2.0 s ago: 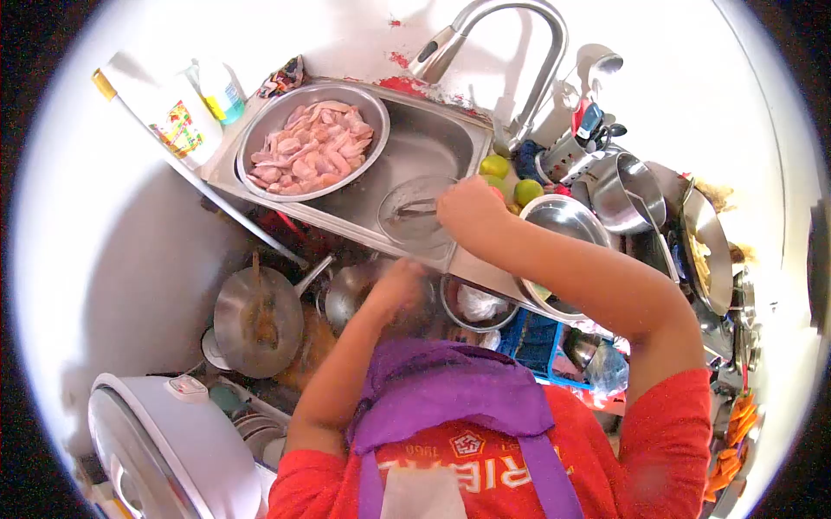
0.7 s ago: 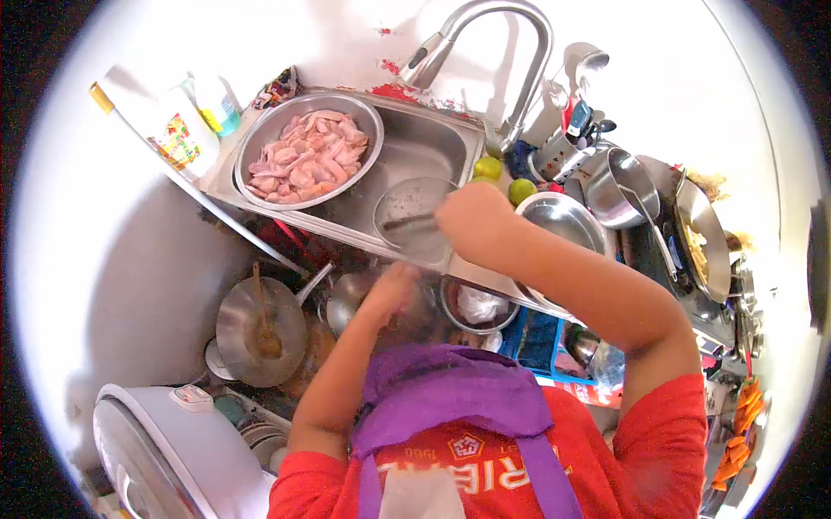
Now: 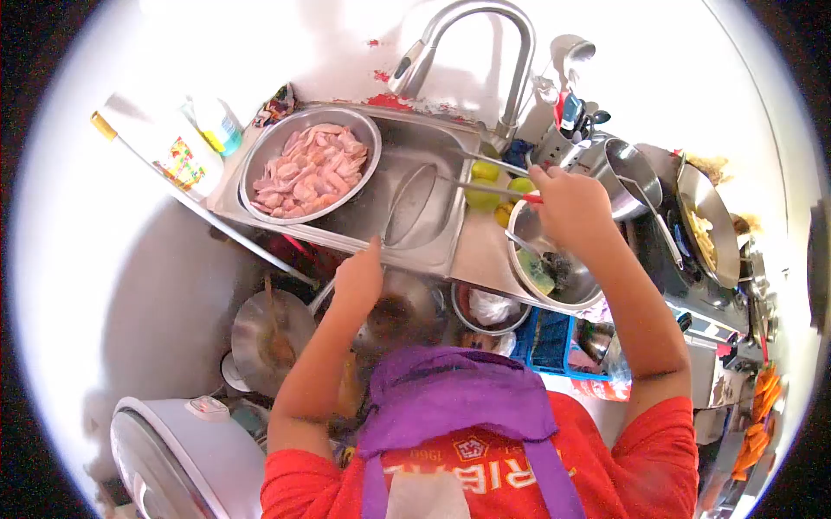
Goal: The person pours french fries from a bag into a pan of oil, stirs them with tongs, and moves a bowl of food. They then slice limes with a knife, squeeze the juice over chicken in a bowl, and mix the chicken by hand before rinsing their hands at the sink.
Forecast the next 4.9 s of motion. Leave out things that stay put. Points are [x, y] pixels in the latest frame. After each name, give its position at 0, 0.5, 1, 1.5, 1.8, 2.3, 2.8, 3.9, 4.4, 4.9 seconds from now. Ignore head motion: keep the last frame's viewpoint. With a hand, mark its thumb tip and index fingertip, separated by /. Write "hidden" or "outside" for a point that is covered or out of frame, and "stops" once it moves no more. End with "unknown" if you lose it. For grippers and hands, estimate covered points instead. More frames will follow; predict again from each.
wire mesh strainer: [410, 205] [408, 200] [411, 212] [420, 223] [419, 224] [419, 223] [419, 224] [426, 225] [422, 224] [419, 225]
red-handled metal tongs: [500, 182] [489, 172] [470, 220] [437, 217] [432, 226] [428, 220] [431, 228] [448, 215] [439, 240] [460, 199]
left hand: [368, 260]/[371, 237] [359, 257]/[366, 234] [401, 273]/[407, 272] [418, 287]/[418, 291] [418, 285]/[420, 291] [414, 282]/[415, 288] [413, 280]/[416, 286] [411, 291]/[417, 288] [409, 283]/[412, 290] [411, 281]/[414, 287]
right hand: [539, 202]/[541, 174] [521, 192]/[529, 171] [504, 236]/[505, 214] [477, 232]/[470, 221] [477, 241]/[468, 228] [472, 239]/[463, 228] [474, 244]/[468, 233] [478, 238]/[486, 231] [483, 253]/[479, 240] [488, 235]/[489, 222]

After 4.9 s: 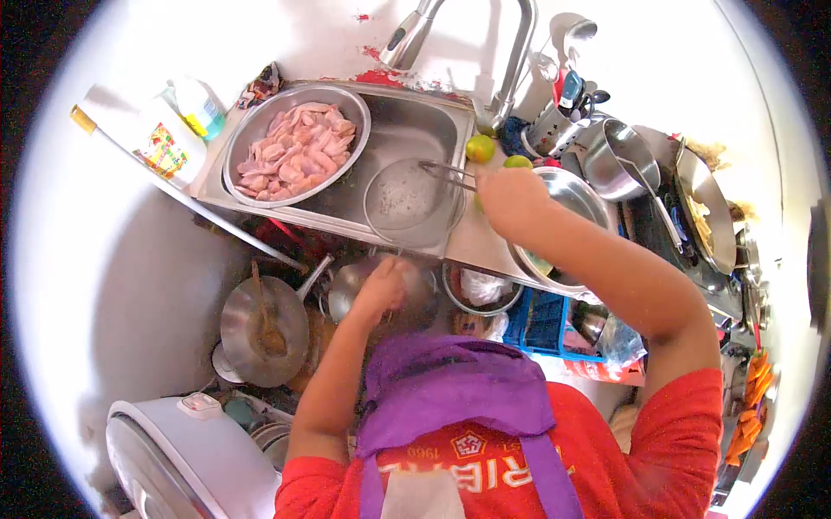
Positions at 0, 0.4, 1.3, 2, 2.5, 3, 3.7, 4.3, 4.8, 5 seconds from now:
wire mesh strainer: [413, 204] [385, 144] [403, 156] [474, 122] [568, 157] [574, 169] [472, 130] [497, 128] [593, 145] [604, 142]
red-handled metal tongs: [457, 176] [481, 160] [662, 172] [658, 182] stops
purple, red and blue potholder cloth: [614, 263] [614, 263] [614, 263] [614, 263] [614, 263] [614, 263] [615, 246] [737, 312] [754, 293] [750, 285]
left hand: [405, 263]/[408, 269] [366, 240]/[364, 213] [391, 233]/[396, 218] [466, 199]/[480, 214] [555, 218]/[562, 230] [567, 241]/[572, 252] [480, 227]/[484, 234] [492, 201]/[503, 229] [585, 199]/[587, 230] [599, 204]/[598, 223]
right hand: [487, 214]/[488, 200] [517, 187]/[526, 171] [677, 190]/[687, 193] [721, 318]/[725, 314] [724, 337]/[731, 331] [737, 327]/[737, 323] [621, 258]/[620, 244] [758, 330]/[755, 319] [765, 293]/[759, 288] [760, 287]/[756, 283]

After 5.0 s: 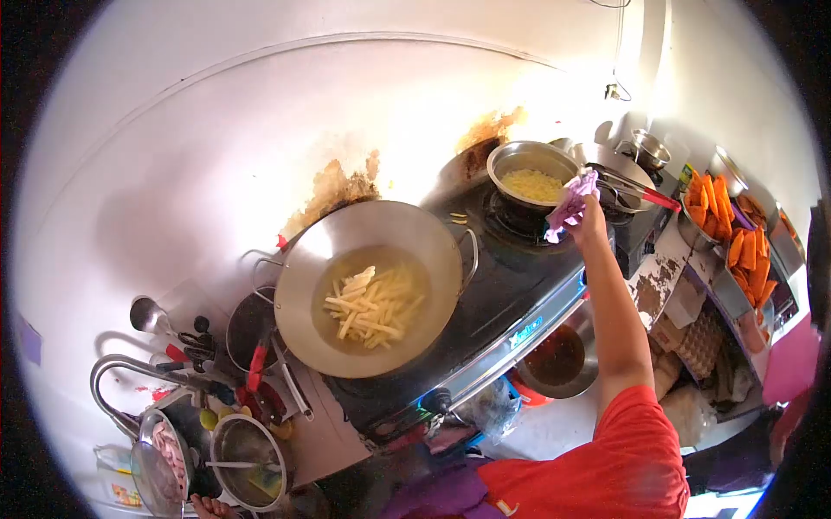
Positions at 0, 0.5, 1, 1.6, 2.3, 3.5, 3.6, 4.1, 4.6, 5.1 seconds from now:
wire mesh strainer: [158, 461] [165, 456] [164, 460] [167, 457] [158, 459] [176, 491] [184, 495] [186, 483] [193, 477] [193, 479]
purple, red and blue potholder cloth: [571, 204] [570, 202] [568, 205] [568, 215] [609, 238] outside outside [174, 438] [183, 407] [168, 422]
steel pot with blackened bottom: [534, 176] [534, 176] [536, 175] [537, 174] [555, 196] [266, 502] [241, 490] [185, 433] [202, 417] [190, 428]
clump of yellow noodles: [531, 187] [531, 186] [530, 185] [535, 189] [548, 219] [255, 514] [232, 504] [185, 448] [205, 433] [198, 453]
left hand: [180, 497]/[199, 496] [195, 488]/[209, 496] [201, 486]/[213, 496] [207, 484]/[219, 491] [195, 481]/[204, 487] outside outside outside/[223, 517] [219, 507]/[228, 505] [218, 508]/[226, 506]
right hand: [583, 192]/[575, 192] [574, 184]/[576, 183] [565, 184]/[562, 185] [565, 194]/[562, 195] [604, 215]/[600, 216] outside outside/[243, 503] [167, 445]/[165, 428] [173, 411]/[170, 398] [158, 425]/[151, 407]

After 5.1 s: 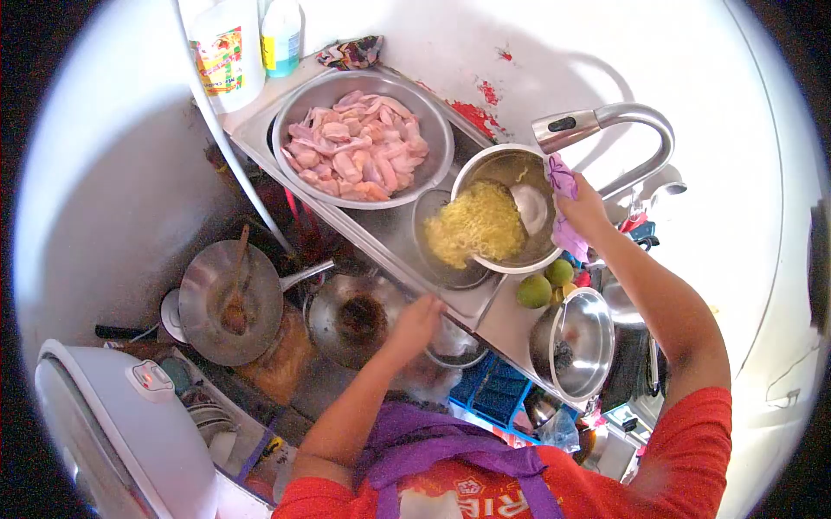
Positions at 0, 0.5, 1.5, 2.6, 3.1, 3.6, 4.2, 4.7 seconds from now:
wire mesh strainer: [452, 239] [461, 239] [444, 248] [551, 198] [590, 218] [719, 198] [683, 302] [682, 313]
purple, red and blue potholder cloth: [564, 208] [560, 203] [591, 214] [532, 255] [557, 272] [643, 329] [618, 510] [605, 503]
steel pot with blackened bottom: [509, 208] [509, 203] [536, 198] [470, 224] [496, 235] [608, 274] [630, 470] [614, 470]
clump of yellow noodles: [475, 226] [471, 234] [453, 246] [464, 244] [487, 254] [590, 284] [619, 473] [605, 472]
left hand: [438, 304]/[439, 308] [438, 304]/[438, 307] [413, 319]/[417, 332] [434, 263]/[434, 252] [442, 259]/[443, 252] [641, 258]/[622, 272] [664, 313]/[660, 322] [677, 313]/[660, 297]
right hand: [561, 194]/[568, 171] [563, 191]/[569, 158] [592, 198]/[599, 187] [529, 234]/[527, 228] [554, 253]/[551, 240] [644, 317]/[638, 305] [627, 505]/[623, 501] [612, 500]/[611, 495]

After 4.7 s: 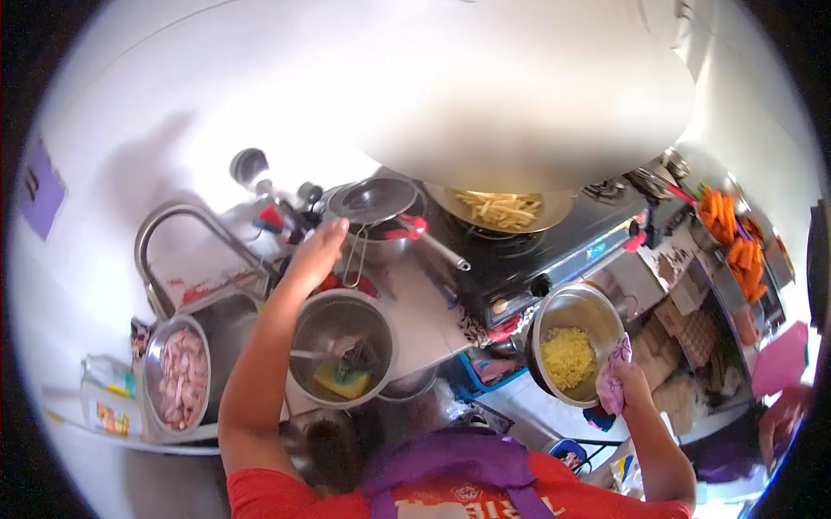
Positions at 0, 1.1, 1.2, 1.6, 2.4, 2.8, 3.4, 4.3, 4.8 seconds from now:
purple, red and blue potholder cloth: [612, 379] [287, 433] [279, 433] [281, 480] outside outside outside outside [217, 516]
steel pot with blackened bottom: [576, 344] [242, 430] [238, 439] [259, 505] outside outside outside outside outside
clump of yellow noodles: [567, 358] hidden hidden [269, 489] outside outside outside outside outside
left hand: [344, 226]/[339, 228] outside/[196, 518] outside outside unknown
right hand: [615, 369]/[610, 364] [262, 433]/[263, 418] [257, 434]/[258, 425] [263, 486]/[261, 479] outside outside outside outside outside/[200, 517]

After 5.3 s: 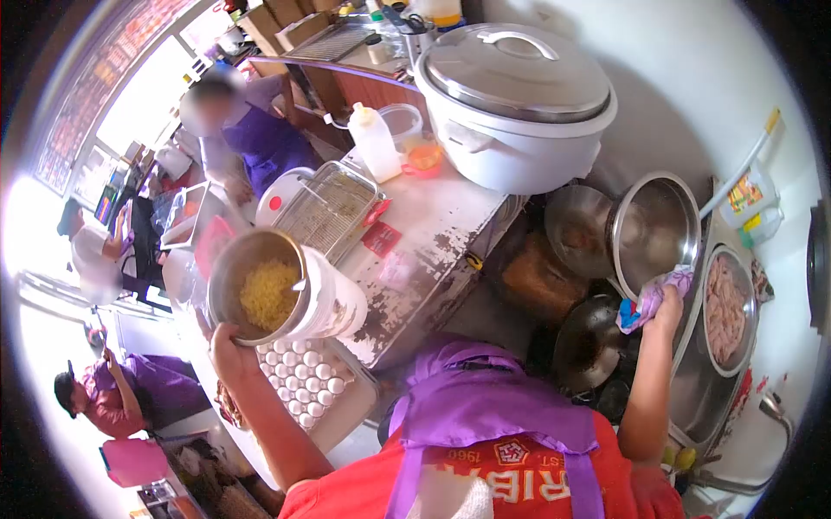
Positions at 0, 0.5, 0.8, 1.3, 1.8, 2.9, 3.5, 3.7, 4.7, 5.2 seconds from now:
purple, red and blue potholder cloth: [654, 297] [620, 326] [568, 370] [573, 438] [589, 419] [599, 408] outside outside stops
steel pot with blackened bottom: [656, 236] [622, 268] [576, 324] [603, 414] [610, 405] hidden hidden hidden hidden hidden
clump of yellow noodles: [269, 295] [296, 291] hidden hidden hidden hidden hidden hidden hidden hidden
steel mixing bowl: [257, 285] [283, 279] [283, 279] hidden hidden hidden hidden hidden hidden hidden
left hand: [232, 326]/[202, 302] [262, 288]/[240, 273] [566, 284]/[568, 260] [491, 388]/[490, 379] [509, 378]/[510, 367] [586, 369]/[585, 367] outside outside outside outside
right hand: [665, 284]/[664, 278] [629, 313]/[628, 309] [579, 362]/[575, 359] [590, 435]/[590, 433] [604, 421]/[604, 421] [583, 411]/[592, 409] outside outside unknown

